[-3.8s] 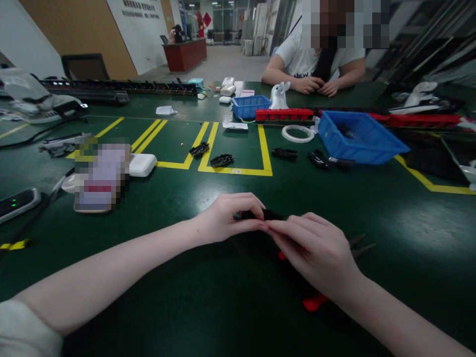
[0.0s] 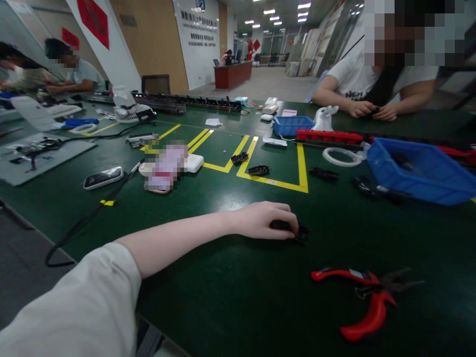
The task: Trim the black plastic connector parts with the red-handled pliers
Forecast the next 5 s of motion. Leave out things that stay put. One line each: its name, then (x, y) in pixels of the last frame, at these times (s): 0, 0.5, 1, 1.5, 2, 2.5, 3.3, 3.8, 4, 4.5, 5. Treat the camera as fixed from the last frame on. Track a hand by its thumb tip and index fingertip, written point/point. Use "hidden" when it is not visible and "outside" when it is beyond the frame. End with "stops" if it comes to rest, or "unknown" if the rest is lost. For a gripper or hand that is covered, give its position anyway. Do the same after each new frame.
black plastic connector part: (292, 231) (291, 230) (292, 232) (291, 220) (297, 222) (296, 223) (289, 218) (282, 214) stops
red-handled pliers: (372, 293) (372, 293) (353, 274) (342, 259) (360, 255) (359, 201) (337, 217) (332, 217) stops
left hand: (293, 238)/(296, 235) (295, 241)/(295, 238) (294, 241)/(292, 239) (292, 224)/(291, 223) (294, 220)/(294, 224) (293, 230)/(295, 224) (288, 224)/(296, 222) (285, 222)/(290, 220) (285, 222)/(290, 220) (285, 221)/(290, 219) (285, 223)/(299, 206)

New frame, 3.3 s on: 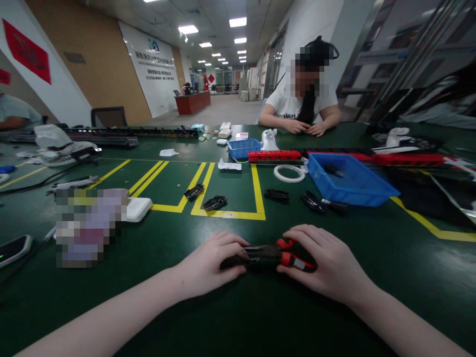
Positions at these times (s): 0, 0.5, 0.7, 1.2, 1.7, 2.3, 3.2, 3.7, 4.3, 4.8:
left hand: (242, 268)/(249, 264) (239, 265)/(244, 261) (239, 266)/(244, 262) (239, 265)/(244, 260) (239, 266)/(250, 242) (239, 268)/(252, 244) stops
right hand: (280, 264)/(283, 239) (281, 265)/(281, 239) (281, 266)/(279, 240) (290, 252)/(285, 243) (292, 246)/(285, 242) (295, 245)/(287, 241) (295, 246)/(285, 242) (293, 248)/(284, 240) stops

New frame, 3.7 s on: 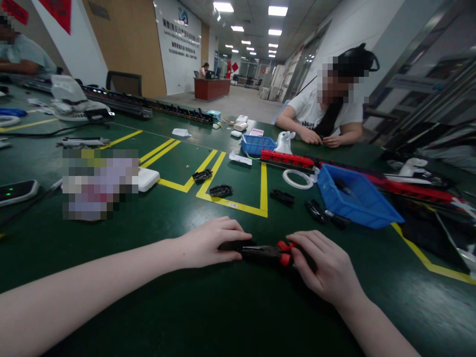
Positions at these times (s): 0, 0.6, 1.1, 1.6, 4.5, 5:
left hand: (238, 255)/(254, 238) (237, 255)/(255, 238) (237, 255)/(254, 238) (237, 255)/(254, 239) (82, 196)/(113, 197) (229, 259)/(245, 239)
right hand: (294, 248)/(286, 239) (296, 248)/(285, 242) (295, 251)/(283, 234) (289, 254)/(280, 233) (279, 264)/(281, 241) (282, 260)/(285, 238)

